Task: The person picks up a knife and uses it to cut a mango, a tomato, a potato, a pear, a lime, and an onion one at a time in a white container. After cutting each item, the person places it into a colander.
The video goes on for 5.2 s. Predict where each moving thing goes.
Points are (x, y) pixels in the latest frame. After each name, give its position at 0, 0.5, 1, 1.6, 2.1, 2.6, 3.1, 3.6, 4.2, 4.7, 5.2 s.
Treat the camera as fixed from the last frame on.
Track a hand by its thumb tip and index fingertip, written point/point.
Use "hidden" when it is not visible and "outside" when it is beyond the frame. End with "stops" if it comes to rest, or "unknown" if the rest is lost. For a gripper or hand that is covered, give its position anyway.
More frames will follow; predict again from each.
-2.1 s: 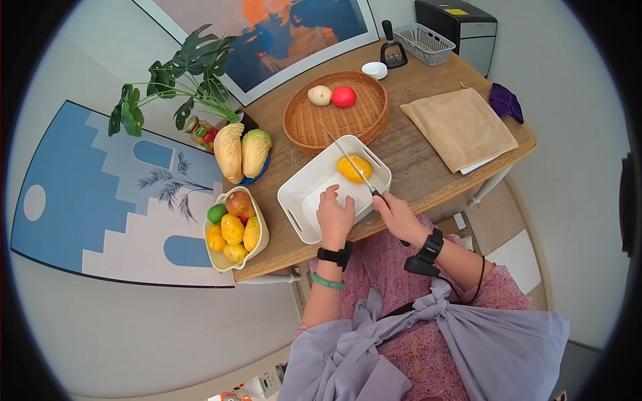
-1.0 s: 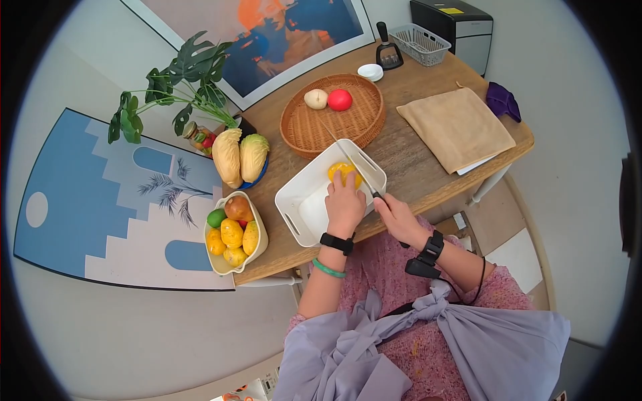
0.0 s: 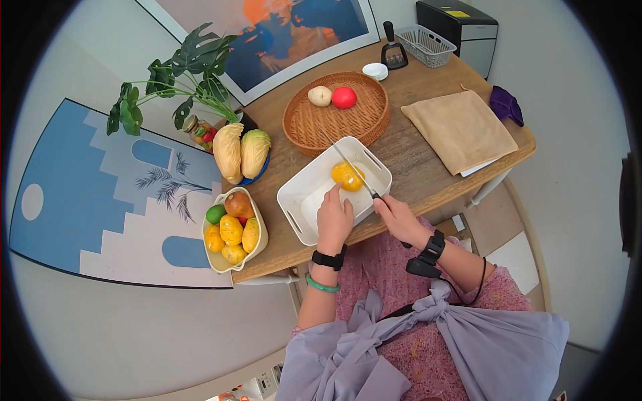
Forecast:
long kitchen knife with black handle: (362, 180) (364, 181) (363, 188) (365, 182) (369, 180) (374, 175) (365, 184) (367, 183) (358, 188) stops
yellow mango: (348, 175) (348, 175) (348, 175) (348, 175) (348, 175) (350, 176) (345, 178) (349, 183) (337, 195) (339, 197) (352, 193)
left hand: (347, 201)/(341, 184) (346, 200)/(335, 194) (346, 201)/(334, 194) (346, 202)/(334, 195) (346, 202)/(331, 188) (360, 192)/(357, 168) (353, 194)/(345, 182) (356, 197)/(349, 172) (331, 192)/(319, 180) (323, 198)/(322, 191) (348, 195)/(337, 180)

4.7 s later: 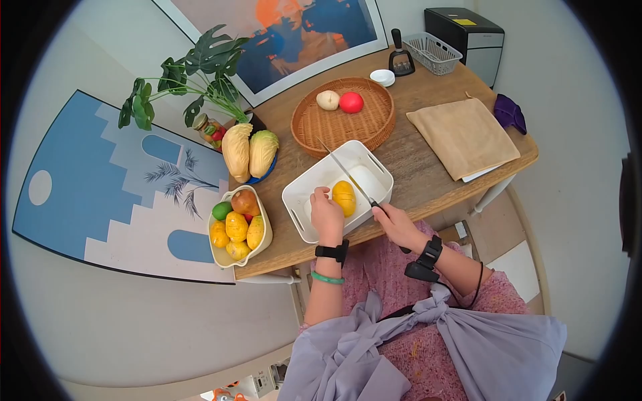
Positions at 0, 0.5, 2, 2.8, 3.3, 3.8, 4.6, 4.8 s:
long kitchen knife with black handle: (362, 190) (365, 187) (372, 182) (385, 166) (392, 167) (395, 169) (397, 164) (399, 159)
yellow mango: (343, 198) (356, 195) (363, 181) (369, 184) (368, 181) (325, 178) (230, 248) (230, 249)
left hand: (328, 198)/(327, 191) (351, 196)/(342, 181) (341, 201)/(332, 188) (362, 186)/(368, 159) (373, 197)/(357, 150) (333, 194)/(303, 152) (244, 243)/(206, 234) (252, 211)/(222, 195)
right hand: (374, 209)/(378, 215) (377, 205)/(379, 216) (381, 202)/(383, 209) (400, 192)/(395, 206) (408, 192)/(403, 207) (411, 193)/(405, 208) (410, 186)/(405, 200) (411, 181)/(407, 194)

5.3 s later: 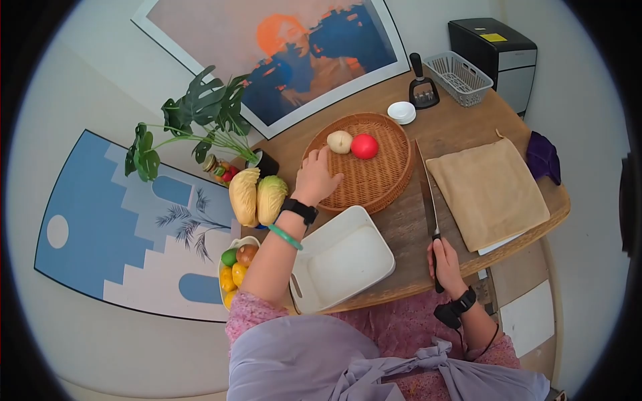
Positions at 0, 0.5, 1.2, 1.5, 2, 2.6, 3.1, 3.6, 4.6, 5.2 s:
long kitchen knife with black handle: (432, 216) (428, 216) (430, 216) (430, 217) (428, 216) (399, 248) (362, 266) (361, 266) hidden (362, 266)
pale round potato: (340, 141) (343, 143) (337, 157) (333, 160) (325, 249) (349, 251) (347, 258) stops
left hand: (338, 177)/(325, 148) (342, 156)/(341, 126) (343, 169)/(331, 145) (341, 173)/(323, 150) (331, 263)/(323, 229) (355, 258)/(338, 244) (346, 263)/(328, 251) (343, 263)/(326, 252) (338, 265)/(329, 254) (340, 268)/(330, 258)
right hand: (436, 240)/(429, 252) (434, 241)/(429, 252) (435, 241)/(429, 251) (435, 241)/(429, 252) (433, 241)/(428, 253) (412, 272)/(406, 284) (373, 282)/(377, 294) (372, 284)/(377, 295) unknown

